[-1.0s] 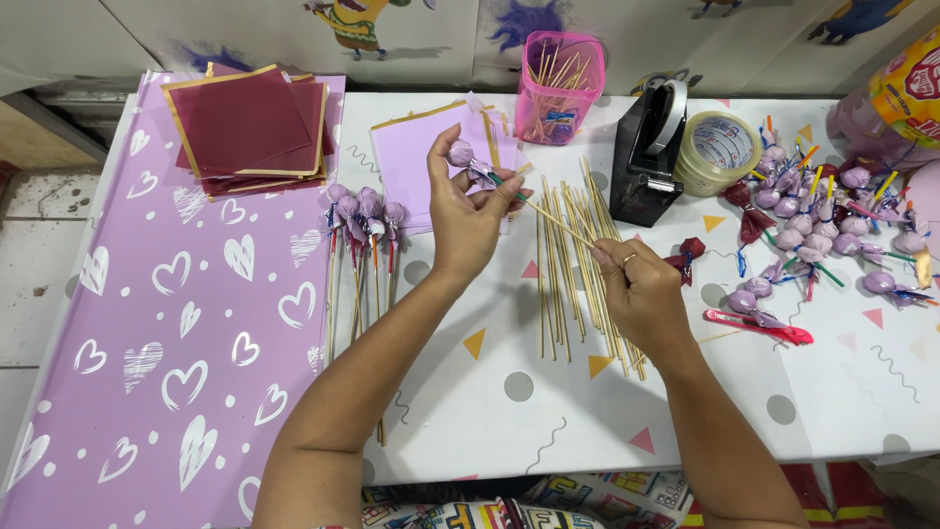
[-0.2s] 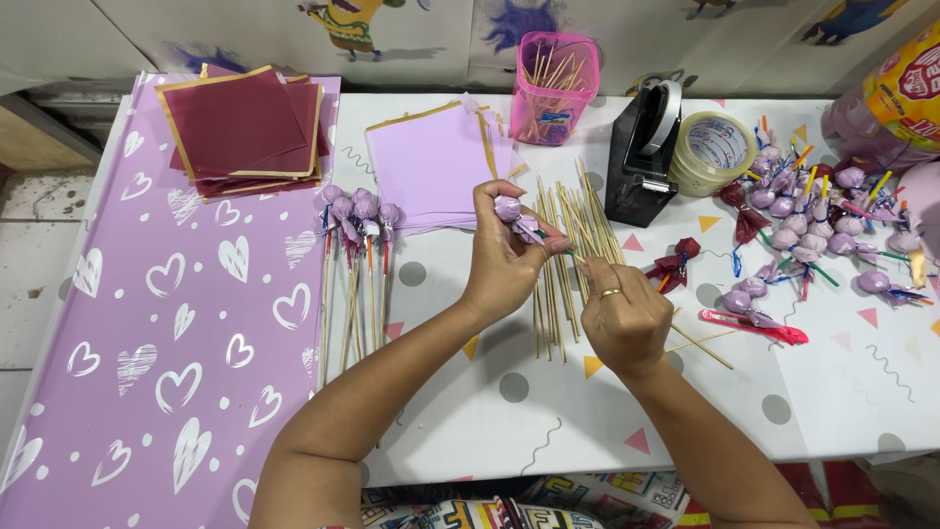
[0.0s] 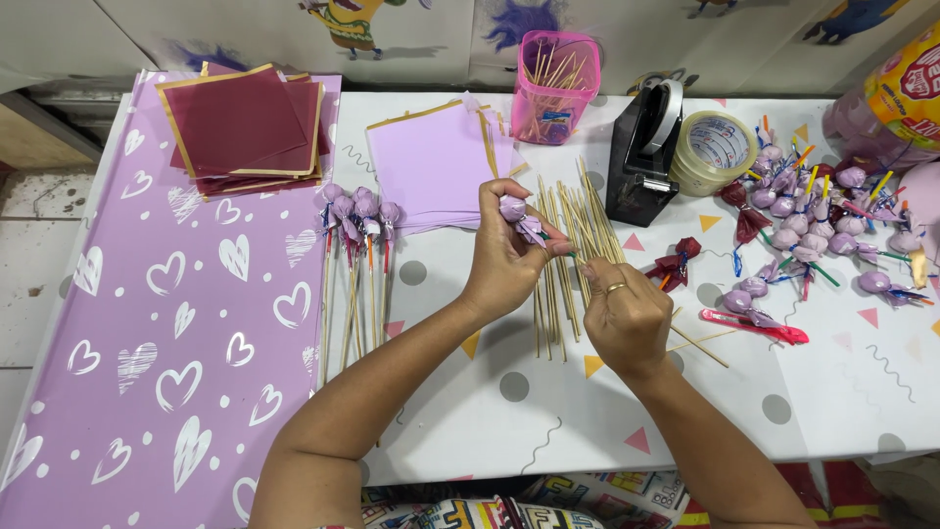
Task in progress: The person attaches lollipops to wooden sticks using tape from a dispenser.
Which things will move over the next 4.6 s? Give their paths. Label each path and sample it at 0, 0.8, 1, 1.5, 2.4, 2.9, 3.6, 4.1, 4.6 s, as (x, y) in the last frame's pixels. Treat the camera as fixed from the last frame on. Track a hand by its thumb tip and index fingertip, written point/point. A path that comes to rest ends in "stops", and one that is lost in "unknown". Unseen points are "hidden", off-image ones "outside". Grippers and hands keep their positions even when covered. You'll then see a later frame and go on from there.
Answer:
purple lollipop with green stem: (520, 217) (526, 208) (522, 168) (520, 166) (531, 177) (534, 181) (551, 194) stops
long wooden stick: (643, 309) (607, 310) (594, 302) (565, 313) (573, 319) (575, 326) (553, 351) stops
piece of clear tape: hidden hidden hidden (660, 174) (665, 200) (617, 242) (557, 265) (553, 266) (549, 268)
left hand: (567, 239)/(524, 199) (572, 239)/(526, 180) (554, 215)/(504, 158) (538, 201)/(530, 183) (544, 216)/(539, 193) (548, 222)/(540, 196) (555, 241)/(548, 207) (560, 247)/(553, 212) (559, 243)/(547, 216)
right hand: (588, 264)/(588, 270) (587, 262)/(575, 274) (572, 253)/(554, 267) (663, 174)/(665, 173) (668, 215)/(672, 211) (622, 238)/(620, 239) (569, 266)/(585, 274) (560, 268)/(584, 274) (554, 269)/(583, 278)

